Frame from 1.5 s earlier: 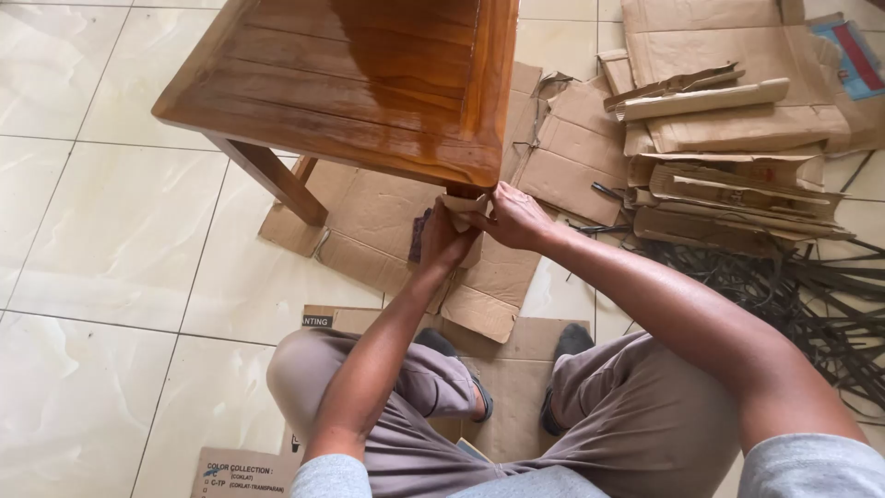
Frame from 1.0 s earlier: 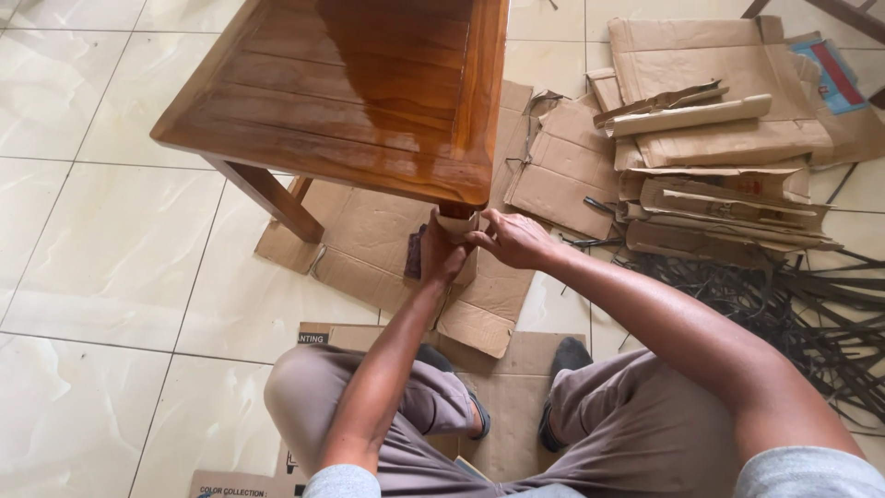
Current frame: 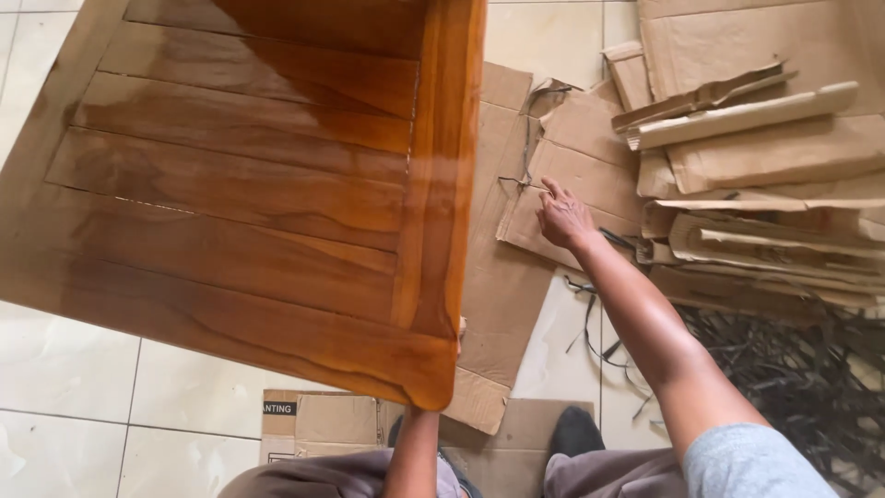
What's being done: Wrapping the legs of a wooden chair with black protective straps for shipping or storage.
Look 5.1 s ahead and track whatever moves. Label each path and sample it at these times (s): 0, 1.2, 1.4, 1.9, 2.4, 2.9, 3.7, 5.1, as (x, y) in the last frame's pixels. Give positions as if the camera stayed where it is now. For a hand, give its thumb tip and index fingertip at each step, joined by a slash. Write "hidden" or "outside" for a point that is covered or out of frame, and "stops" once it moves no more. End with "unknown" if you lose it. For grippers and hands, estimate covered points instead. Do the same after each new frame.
folded cardboard sleeve: hidden (426, 345) (420, 382) (429, 385) (425, 382) (427, 381) (423, 391) (425, 398)
short black strap: (526, 155) (509, 294) (484, 285) (489, 292) (542, 353) (539, 354) (525, 363) (436, 316)
left hand: (465, 302)/(426, 289) (470, 329)/(428, 305) (478, 356)/(434, 334) (481, 366)/(439, 336) (482, 360)/(439, 333) (489, 353)/(429, 311) (473, 365)/(428, 318) (419, 387)/(419, 385)
right hand: (541, 213)/(543, 198) (486, 297)/(480, 289) (467, 321)/(465, 293) (479, 323)/(478, 314) (486, 315)/(473, 307) (495, 316)/(486, 308) (435, 389)/(434, 333) (427, 367)/(438, 324)

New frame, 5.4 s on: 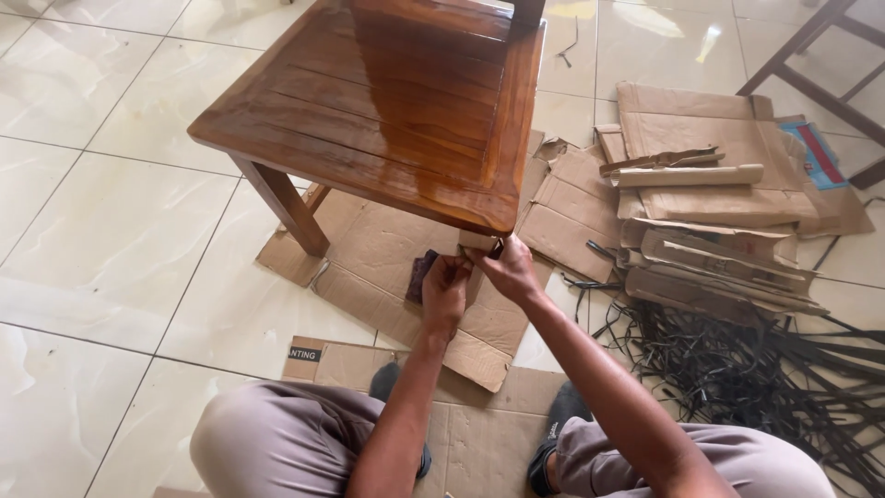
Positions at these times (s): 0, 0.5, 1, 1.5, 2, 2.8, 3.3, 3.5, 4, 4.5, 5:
short black strap: (463, 252) (468, 250) (467, 251) (473, 261) (475, 267) (470, 259) (475, 263) stops
left hand: (469, 263)/(466, 265) (468, 263)/(467, 264) (474, 263)/(472, 266) (483, 264)/(479, 269) (479, 274)/(472, 275) (482, 275)/(476, 263) (482, 275)/(481, 276) stops
right hand: (462, 255)/(478, 236) (487, 244)/(487, 214) (481, 249)/(488, 235) (475, 287)/(476, 291) (486, 268)/(491, 273) (475, 267)/(477, 269) (478, 277)/(481, 278) (484, 279)/(487, 282) (491, 282)/(498, 284) (491, 280)/(490, 261) (483, 267)/(483, 260)

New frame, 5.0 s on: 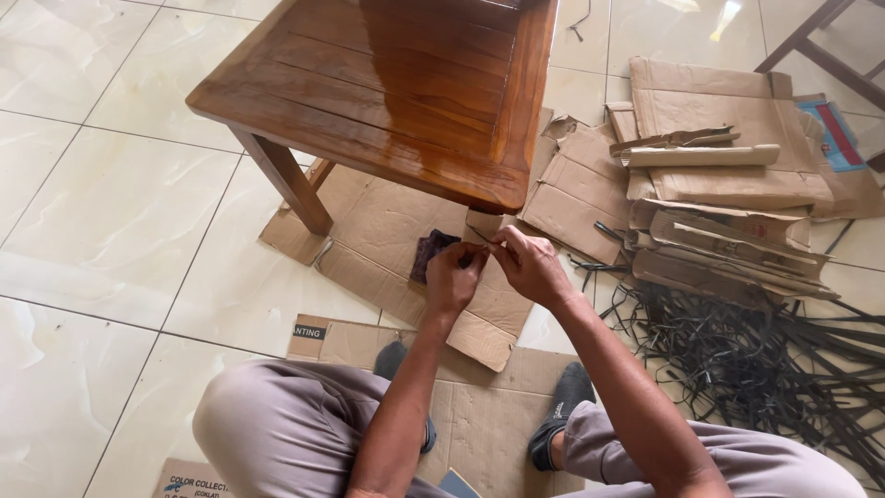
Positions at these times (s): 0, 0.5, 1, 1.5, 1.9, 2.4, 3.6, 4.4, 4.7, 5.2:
left hand: (489, 255)/(486, 255) (482, 261)/(479, 261) (455, 227)/(475, 240) (486, 248)/(482, 245) (489, 251)/(487, 242) (491, 251)/(487, 252) (473, 247)/(477, 244) (481, 255)/(483, 251) (486, 251)/(485, 248) (498, 252)/(496, 251)
right hand: (494, 249)/(494, 242) (492, 250)/(492, 246) (488, 247)/(489, 246) (489, 243)/(494, 238) (492, 250)/(489, 245) (498, 243)/(502, 235) (505, 242)/(500, 238) (501, 227)/(501, 226) (505, 234)/(506, 232) (493, 264)/(495, 267)

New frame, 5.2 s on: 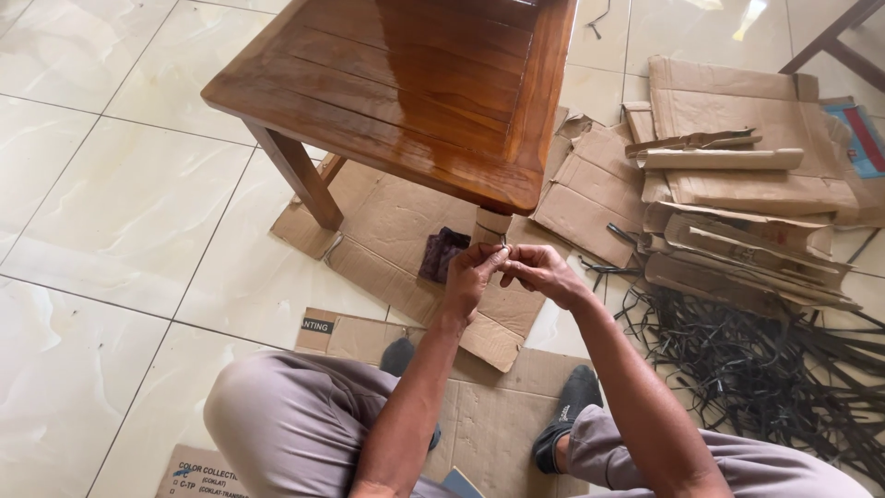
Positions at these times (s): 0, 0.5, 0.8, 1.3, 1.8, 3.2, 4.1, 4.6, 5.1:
left hand: (508, 252)/(506, 251) (512, 260)/(512, 252) (519, 264)/(515, 257) (505, 265)/(510, 260) (492, 262)/(496, 258) (500, 239)/(502, 240) (500, 251)/(498, 243) stops
right hand: (503, 263)/(505, 267) (516, 244)/(518, 238) (502, 245)/(509, 242) (507, 244)/(508, 241) (506, 249)/(505, 246) (506, 240)/(504, 239) (504, 244)/(502, 241) (515, 236)/(514, 232) (517, 226)/(519, 227)

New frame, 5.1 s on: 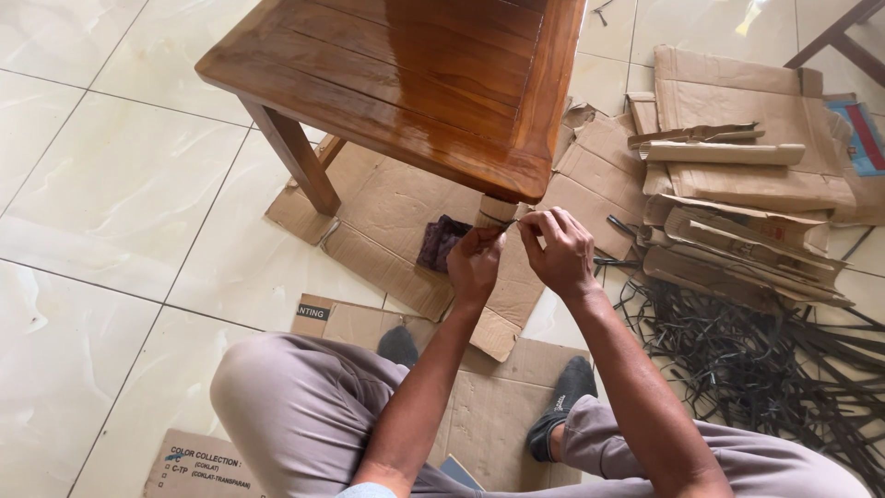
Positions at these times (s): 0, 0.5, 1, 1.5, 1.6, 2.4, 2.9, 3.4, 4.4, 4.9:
short black strap: hidden hidden hidden hidden hidden (623, 294) (607, 284) (530, 300) (526, 292) (536, 285)
left hand: (505, 240)/(502, 236) (510, 237)/(499, 228) (504, 235)/(499, 233) (512, 243)/(498, 244) (517, 263)/(509, 264) (525, 349)/(522, 347) (525, 344)/(524, 342) (528, 290)/(528, 288) (534, 295)/(534, 292) (504, 271)/(504, 279)
right hand: (523, 220)/(525, 221) (516, 233)/(517, 233) (513, 242)/(517, 242) (525, 247)/(533, 258) (534, 256)/(544, 267) (632, 332)/(633, 319) (611, 315)/(605, 320) (549, 325)/(546, 326) (531, 280)/(528, 280) (548, 287)/(551, 294)

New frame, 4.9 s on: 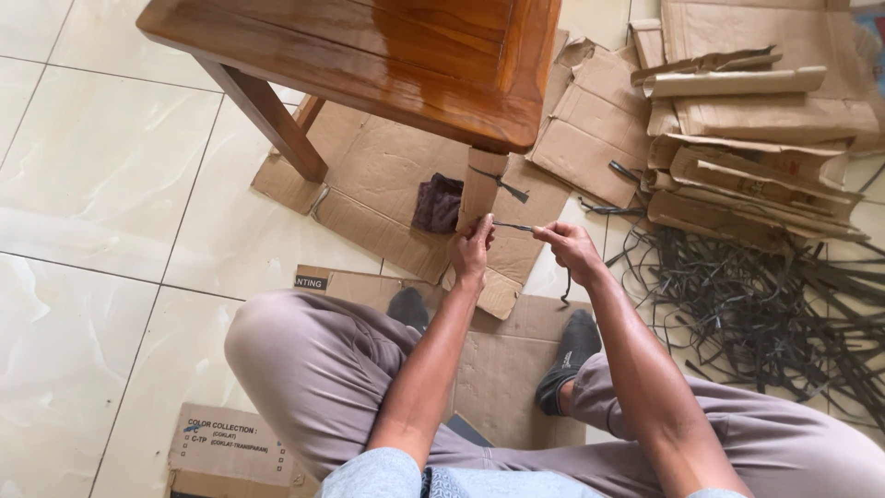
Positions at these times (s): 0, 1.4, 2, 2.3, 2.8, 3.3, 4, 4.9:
short black strap: (523, 228) (494, 168) (501, 189) (502, 188) (486, 203) (490, 200) (485, 208) (483, 207)
left hand: (490, 217)/(491, 225) (439, 177)/(439, 179) (451, 197)/(452, 196) (450, 203)/(453, 208) (479, 212)/(480, 216) (476, 202)/(478, 205) (485, 200)/(483, 208) (498, 219)/(493, 217)
right hand: (534, 229)/(538, 236) (505, 166)/(506, 168) (506, 204)/(504, 200) (506, 199)/(508, 203) (484, 216)/(486, 220) (493, 207)/(494, 212) (481, 223)/(488, 227) (478, 208)/(486, 203)

